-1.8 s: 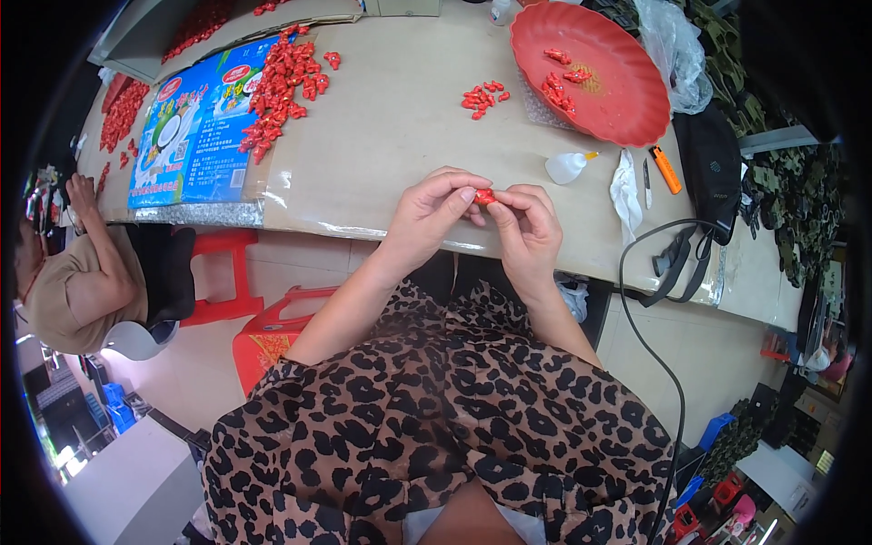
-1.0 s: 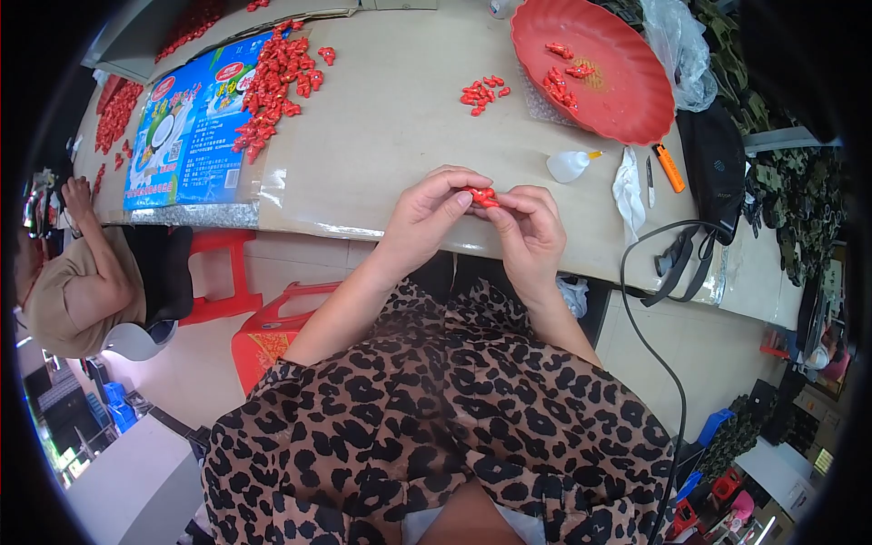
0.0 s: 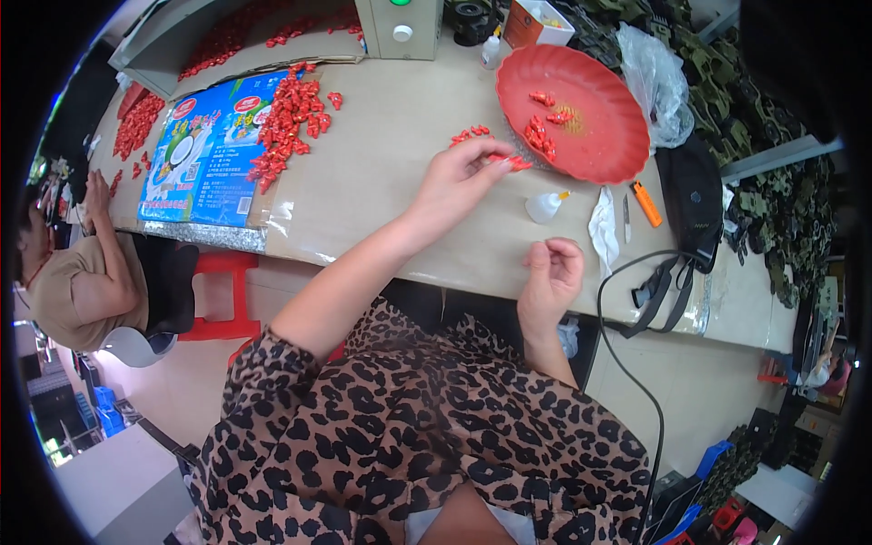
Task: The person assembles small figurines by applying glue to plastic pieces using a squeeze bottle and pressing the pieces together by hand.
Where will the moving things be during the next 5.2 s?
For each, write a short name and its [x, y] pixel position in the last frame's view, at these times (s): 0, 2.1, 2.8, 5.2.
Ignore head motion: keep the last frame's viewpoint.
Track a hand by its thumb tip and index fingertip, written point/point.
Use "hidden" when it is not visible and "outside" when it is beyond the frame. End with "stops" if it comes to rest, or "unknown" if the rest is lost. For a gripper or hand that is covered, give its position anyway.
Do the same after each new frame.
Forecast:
red plastic figurine: hidden [383, 126] [459, 205] [465, 218]
left hand: [506, 166]/[511, 161] [369, 113]/[376, 113] [471, 220]/[470, 186] [472, 232]/[471, 203]
right hand: [539, 248]/[549, 243] [547, 226]/[568, 212] [559, 218]/[553, 200] unknown

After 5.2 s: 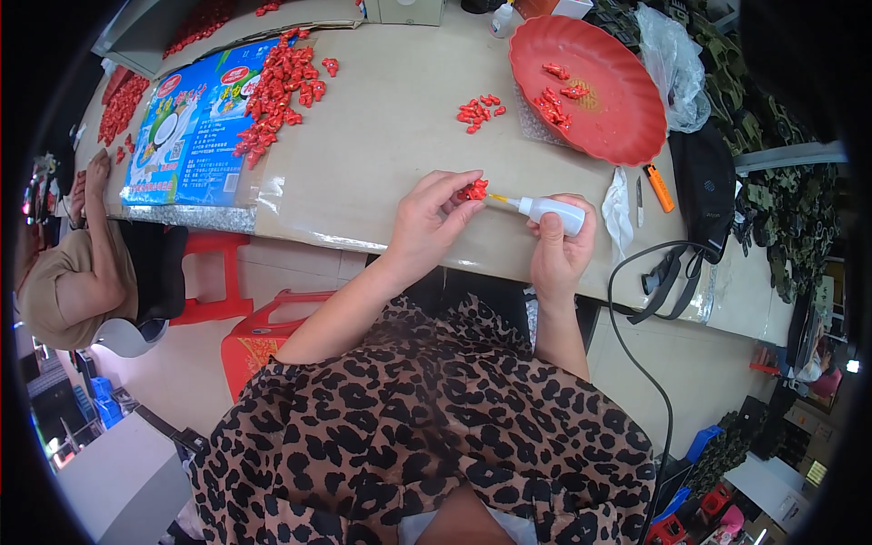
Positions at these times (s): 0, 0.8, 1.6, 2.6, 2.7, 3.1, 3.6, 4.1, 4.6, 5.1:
red plastic figurine: [473, 191] hidden [469, 188] [453, 196] [453, 196] [452, 198] [452, 198] [453, 199] [457, 199] [459, 195]
white glue bottle with yellow nozzle: hidden hidden [551, 214] [537, 207] [537, 208] [536, 209] stops

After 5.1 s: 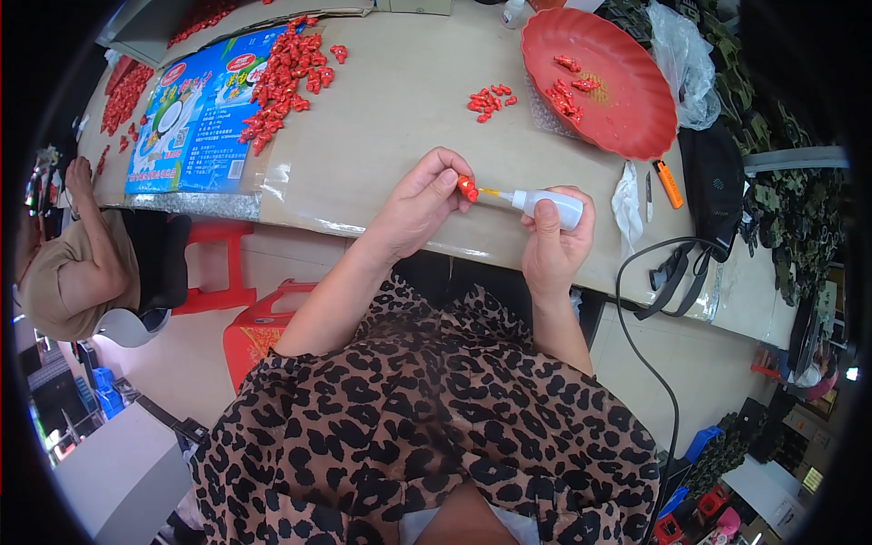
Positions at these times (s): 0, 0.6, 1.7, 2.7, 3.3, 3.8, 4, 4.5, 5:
red plastic figurine: [469, 184] [472, 180] hidden [471, 174] [468, 175] [464, 175] [465, 175] [473, 184] [482, 196]
white glue bottle with yellow nozzle: [548, 207] [556, 207] hidden [601, 182] [583, 177] stops
small red plastic piece: hidden hidden hidden hidden hidden hidden hidden [508, 179] [500, 198]

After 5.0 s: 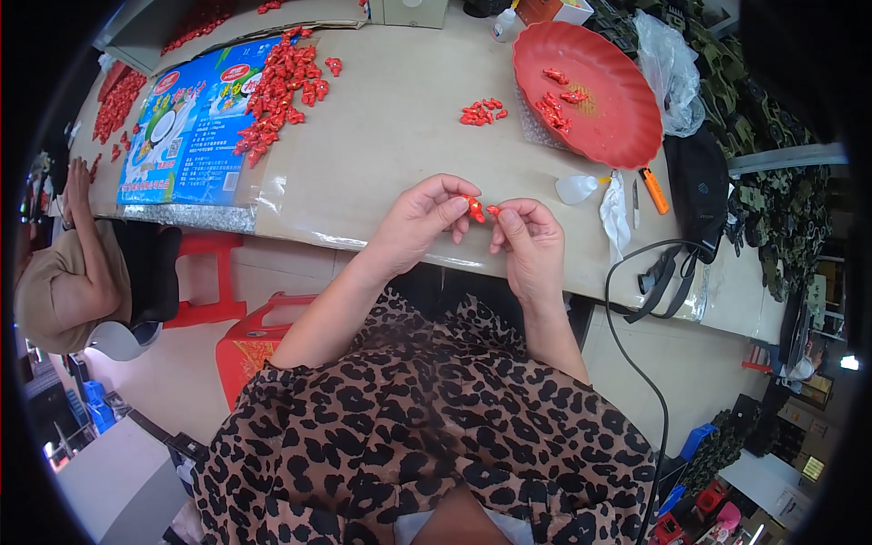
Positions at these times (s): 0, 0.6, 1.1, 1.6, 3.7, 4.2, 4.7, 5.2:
small red plastic piece: [492, 210] [487, 209] [486, 211] [484, 213] hidden [474, 218] hidden hidden

